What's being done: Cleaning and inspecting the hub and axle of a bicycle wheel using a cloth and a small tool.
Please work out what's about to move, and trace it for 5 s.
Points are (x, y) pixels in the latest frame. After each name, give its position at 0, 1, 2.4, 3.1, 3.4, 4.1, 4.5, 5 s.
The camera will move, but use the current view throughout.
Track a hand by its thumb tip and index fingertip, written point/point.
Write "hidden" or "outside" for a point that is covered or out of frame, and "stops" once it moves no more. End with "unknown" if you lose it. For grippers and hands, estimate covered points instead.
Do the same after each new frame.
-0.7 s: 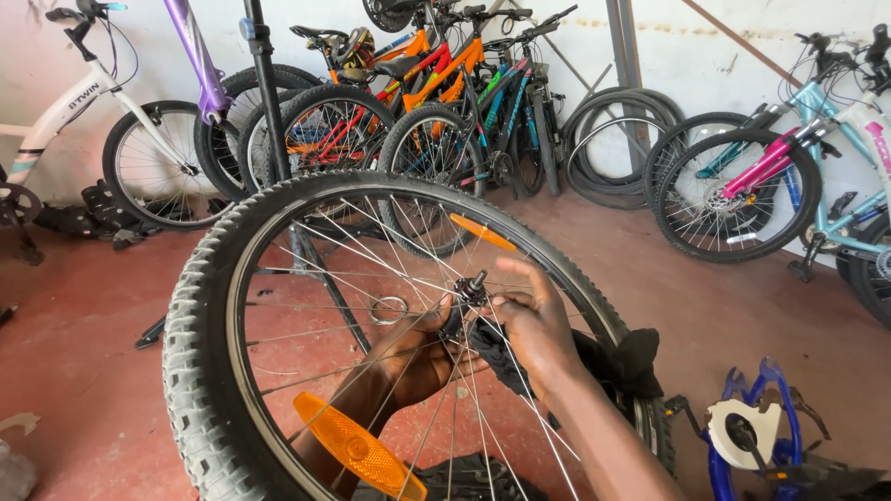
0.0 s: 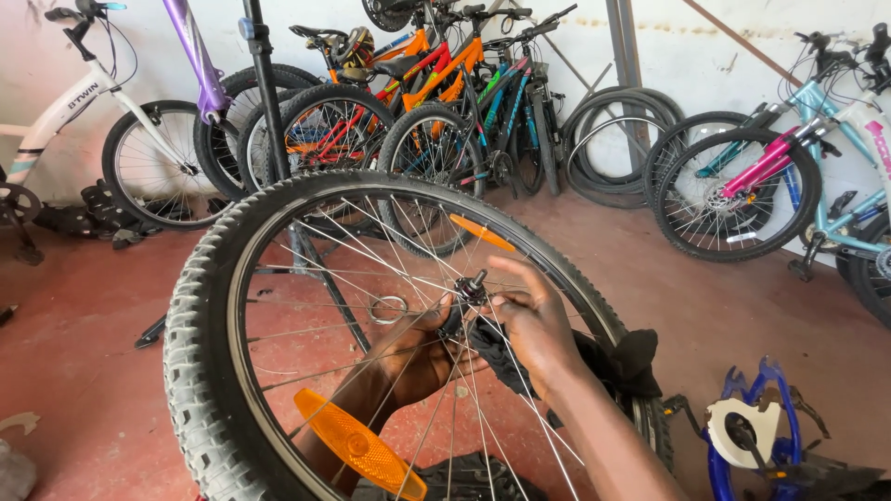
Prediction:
black cloth: (585, 362) (587, 362) (589, 360) (593, 362) (592, 362) (593, 362) (592, 359) (555, 370)
left hand: (443, 303)/(455, 316) (444, 297)/(454, 316) (445, 295)/(455, 314) (448, 296)/(460, 315) (445, 297)/(458, 315) (447, 299)/(460, 315) (449, 298)/(462, 314) (446, 297)/(461, 292)
right hand: (501, 306)/(488, 279) (501, 309)/(491, 291) (500, 306)/(483, 285) (503, 303)/(486, 283) (505, 307)/(491, 272) (508, 307)/(489, 285) (499, 307)/(488, 291) (511, 285)/(495, 269)

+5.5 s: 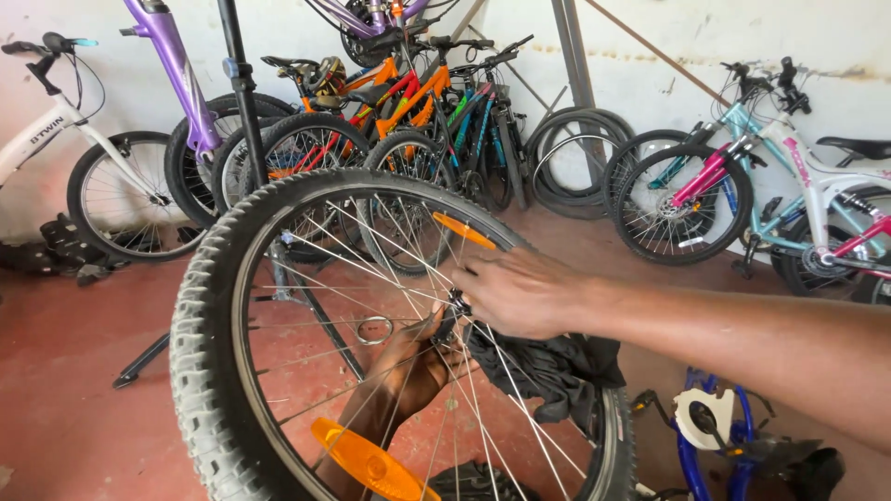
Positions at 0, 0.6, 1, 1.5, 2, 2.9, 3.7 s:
right hand: (477, 299)/(480, 291) (467, 295)/(494, 308) (477, 300)/(487, 294) (475, 296)/(473, 282) (481, 296)/(470, 287) (483, 296)/(468, 283) (492, 292)/(491, 289)

